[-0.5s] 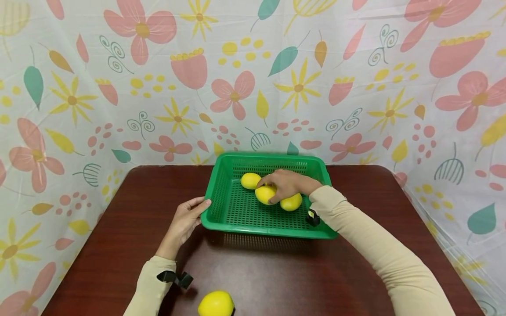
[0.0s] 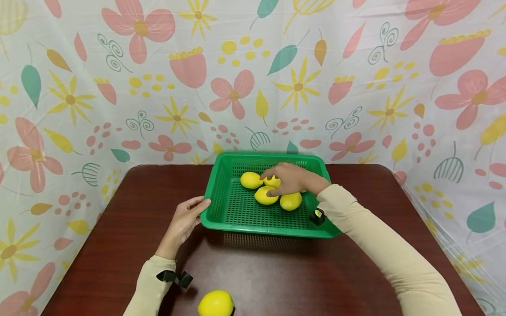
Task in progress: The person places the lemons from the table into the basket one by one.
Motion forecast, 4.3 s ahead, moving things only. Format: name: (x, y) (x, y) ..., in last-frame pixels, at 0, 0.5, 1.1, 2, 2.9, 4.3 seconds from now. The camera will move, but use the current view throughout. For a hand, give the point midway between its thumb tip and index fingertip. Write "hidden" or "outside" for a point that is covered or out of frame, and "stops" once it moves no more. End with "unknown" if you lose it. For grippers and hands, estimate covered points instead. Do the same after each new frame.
yellow lemon: (216, 305) (216, 305) (216, 305) (214, 307) (221, 291) (247, 200)
right hand: (271, 187) (264, 202) (235, 284) (217, 312) (222, 295) (250, 202)

